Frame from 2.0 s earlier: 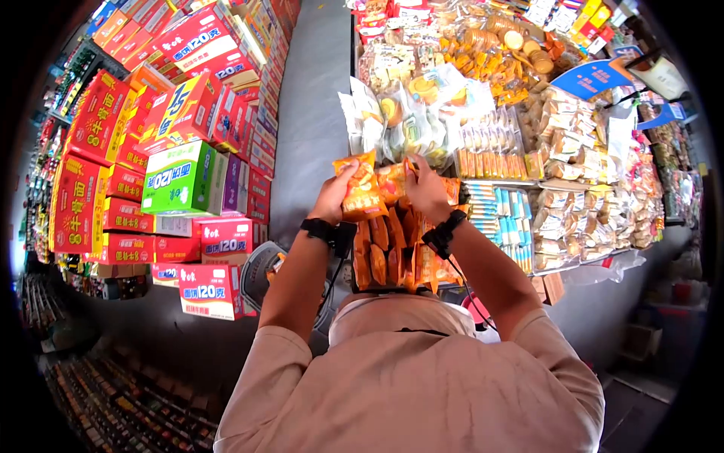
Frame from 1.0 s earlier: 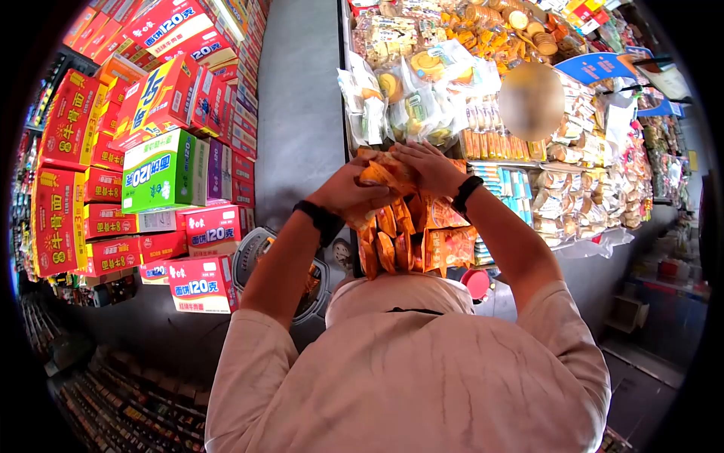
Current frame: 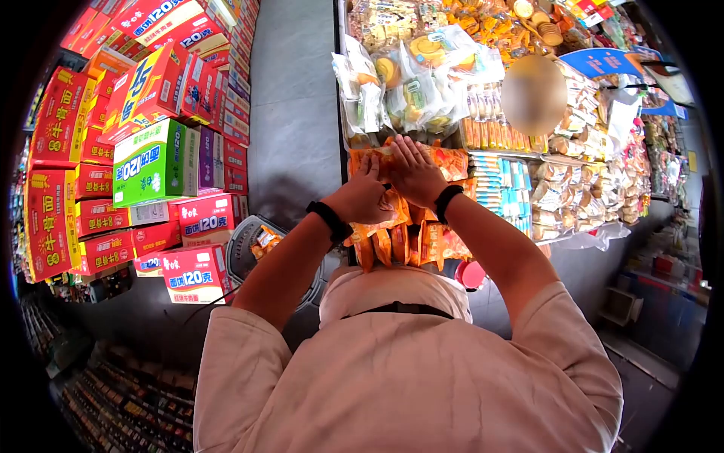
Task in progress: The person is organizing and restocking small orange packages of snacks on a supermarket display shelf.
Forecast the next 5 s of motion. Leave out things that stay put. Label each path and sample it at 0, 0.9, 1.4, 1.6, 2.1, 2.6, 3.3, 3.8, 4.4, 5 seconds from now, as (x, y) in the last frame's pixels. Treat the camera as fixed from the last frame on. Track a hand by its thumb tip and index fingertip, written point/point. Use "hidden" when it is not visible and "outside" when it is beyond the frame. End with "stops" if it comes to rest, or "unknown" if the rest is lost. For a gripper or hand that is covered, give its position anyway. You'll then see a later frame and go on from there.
orange snack packet: (385, 211) (379, 208) (403, 239) (401, 245) (389, 200) (390, 195) stops
left hand: (392, 212)/(377, 194) (375, 191)/(394, 189) (401, 253)/(407, 236) (394, 265)/(399, 250) (378, 212)/(376, 211) (395, 213)/(387, 184) (393, 210)/(389, 182) (353, 297)/(349, 286) (291, 342)/(297, 338) (282, 338)/(282, 338)
right hand: (393, 170)/(396, 142) (454, 215)/(430, 196) (445, 250)/(437, 237) (440, 252)/(433, 240) (425, 212)/(432, 175) (402, 213)/(407, 180) (402, 216)/(407, 181) (442, 278)/(432, 260) (450, 277)/(443, 257) (290, 306)/(293, 305)

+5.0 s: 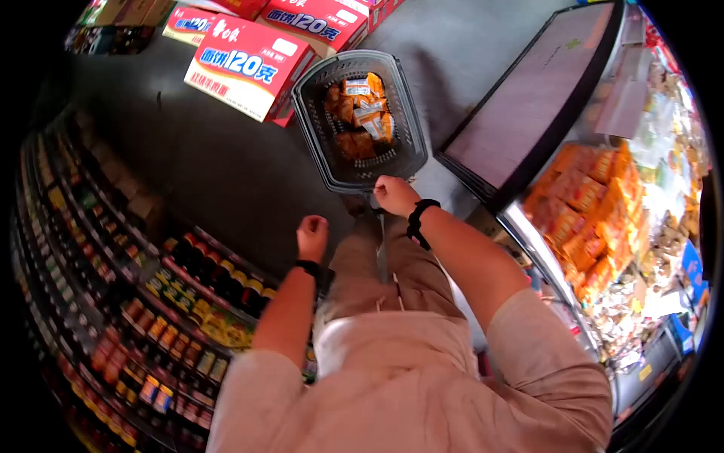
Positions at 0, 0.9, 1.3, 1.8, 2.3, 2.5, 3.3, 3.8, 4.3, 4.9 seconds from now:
orange snack packet: hidden (377, 140) (350, 150) (331, 157) (329, 174) (322, 178) (305, 200) (422, 344) (523, 339) (582, 244)
orange snack packet: (362, 145) (362, 145) (362, 145) (356, 138) (358, 138) (357, 140) (304, 138) (505, 376) (551, 378) (595, 345)
left hand: (316, 215)/(315, 215) (357, 149)/(356, 155) (341, 133)/(343, 132) (336, 142)/(334, 138) (325, 154)/(323, 152) (316, 157)/(318, 156) (263, 188)/(307, 166) (435, 400)/(470, 360) (554, 373)/(560, 350) (604, 264)/(599, 245)
right hand: (377, 189)/(378, 191) (375, 140)/(374, 148) (371, 129)/(372, 139) (355, 140)/(357, 141) (360, 145)/(368, 145) (359, 146)/(363, 147) (301, 190)/(315, 186) (521, 377)/(541, 355) (550, 383)/(564, 367) (596, 352)/(599, 343)

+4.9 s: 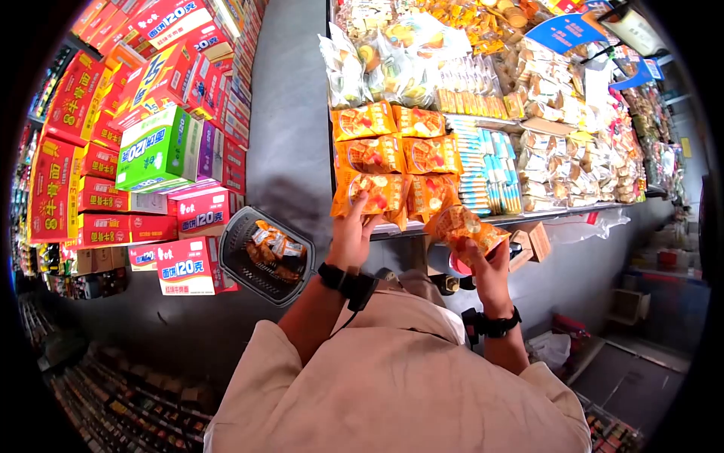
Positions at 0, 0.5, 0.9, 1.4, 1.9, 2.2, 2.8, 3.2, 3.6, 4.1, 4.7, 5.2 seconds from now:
orange snack packet: (466, 232) (482, 173) (483, 167) (488, 166) (471, 167) (467, 161) (455, 152) (468, 152) (444, 155) (446, 152) (435, 124) (432, 124)
left hand: (360, 193)/(359, 184) (386, 207)/(395, 211) (407, 195)/(406, 170) (407, 185)/(400, 159) (395, 162)/(383, 136) (379, 129)/(366, 108) (398, 137)/(385, 106) (438, 131)/(426, 112) (426, 154)/(422, 146) (436, 183)/(433, 174) (435, 134)/(423, 114) (441, 137)/(446, 108)
right hand: (471, 237)/(477, 224) (482, 183)/(486, 175) (483, 175)/(484, 165) (486, 172)/(485, 162) (473, 173)/(473, 161) (474, 166)/(473, 155) (464, 152)/(466, 148) (479, 155)/(474, 140) (453, 155)/(449, 148) (453, 129)/(454, 109) (441, 115)/(437, 103) (437, 160)/(449, 125)

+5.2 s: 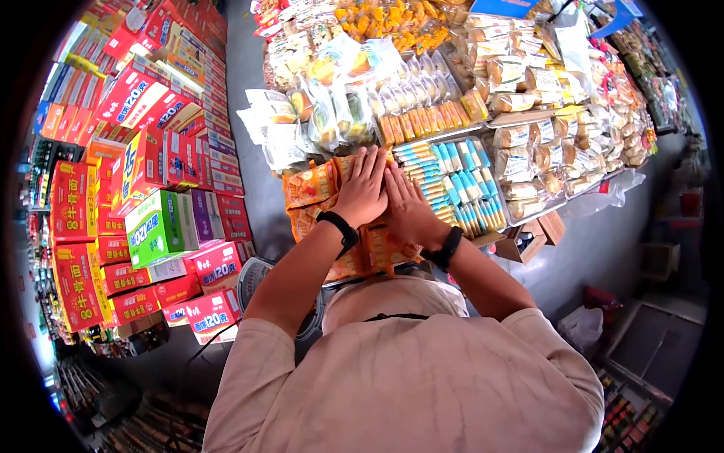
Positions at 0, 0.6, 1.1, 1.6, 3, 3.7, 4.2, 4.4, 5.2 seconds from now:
orange snack packet: hidden hidden hidden hidden hidden (294, 285) (307, 288) (285, 295) (256, 337)
left hand: (385, 183)/(382, 149) (394, 181)/(386, 151) (389, 182)/(378, 150) (333, 321)/(332, 334) (277, 343)/(279, 344) (292, 301)/(296, 303) (293, 299)/(297, 300) (282, 296)/(294, 299) (259, 333)/(257, 333)
right hand: (383, 212)/(388, 169) (397, 218)/(412, 181) (409, 220)/(421, 181) (395, 310)/(386, 308) (311, 312)/(315, 312) (295, 283)/(288, 277) (307, 288)/(308, 285) (289, 292)/(286, 291) (295, 307)/(300, 304)

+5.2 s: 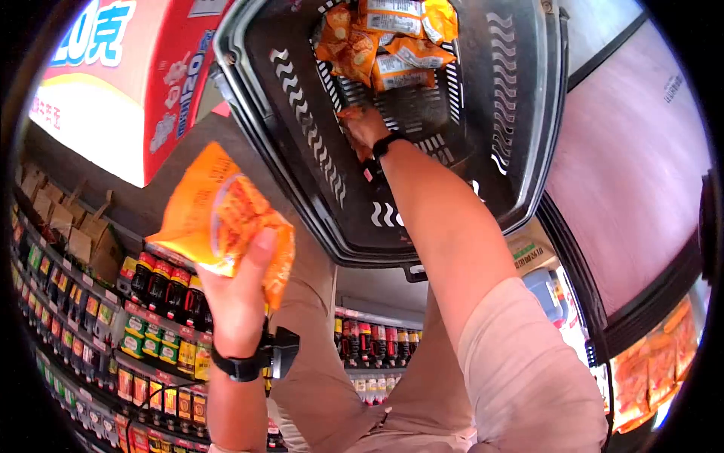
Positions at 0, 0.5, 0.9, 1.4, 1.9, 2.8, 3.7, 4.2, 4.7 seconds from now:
orange snack packet: (223, 224) (387, 442) hidden outside (604, 448) (630, 408) (635, 409) stops
orange snack packet: (355, 127) (472, 309) outside outside (600, 444) (618, 406) (654, 391) hidden (622, 444)
left hand: (260, 232)/(230, 194) outside/(401, 428) unknown
right hand: (340, 114)/(350, 111) (485, 298)/(479, 276) unknown

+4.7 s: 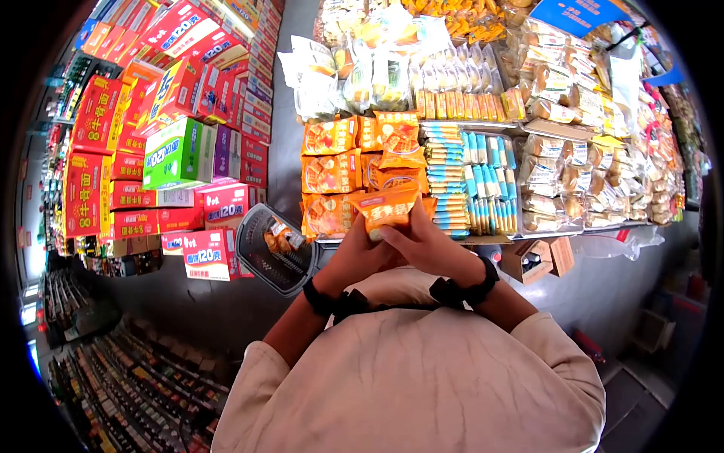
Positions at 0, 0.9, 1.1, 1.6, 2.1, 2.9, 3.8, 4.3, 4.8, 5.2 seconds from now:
orange snack packet: (385, 210) (345, 134) (351, 132) (351, 135) (339, 140) hidden hidden hidden hidden hidden
orange snack packet: hidden hidden hidden hidden hidden hidden (271, 238) (294, 239) (285, 239) (237, 253)
orange snack packet: hidden hidden hidden hidden hidden hidden (270, 231) (290, 231) (281, 238) (251, 244)
left hand: (400, 233)/(393, 196) (359, 125)/(347, 113) (358, 124)/(331, 99) (371, 142)/(367, 116) (307, 184)/(305, 161) (227, 334)/(231, 338) (280, 258)/(283, 260) (298, 243)/(300, 245) (292, 241)/(294, 245) (242, 261)/(242, 255)
right hand: (391, 217)/(394, 190) (398, 151)/(396, 119) (395, 155)/(392, 129) (389, 157)/(394, 132) (396, 200)/(380, 170) (307, 317)/(310, 314) (281, 244)/(283, 240) (300, 236)/(298, 225) (292, 242)/(294, 236) (258, 246)/(261, 240)

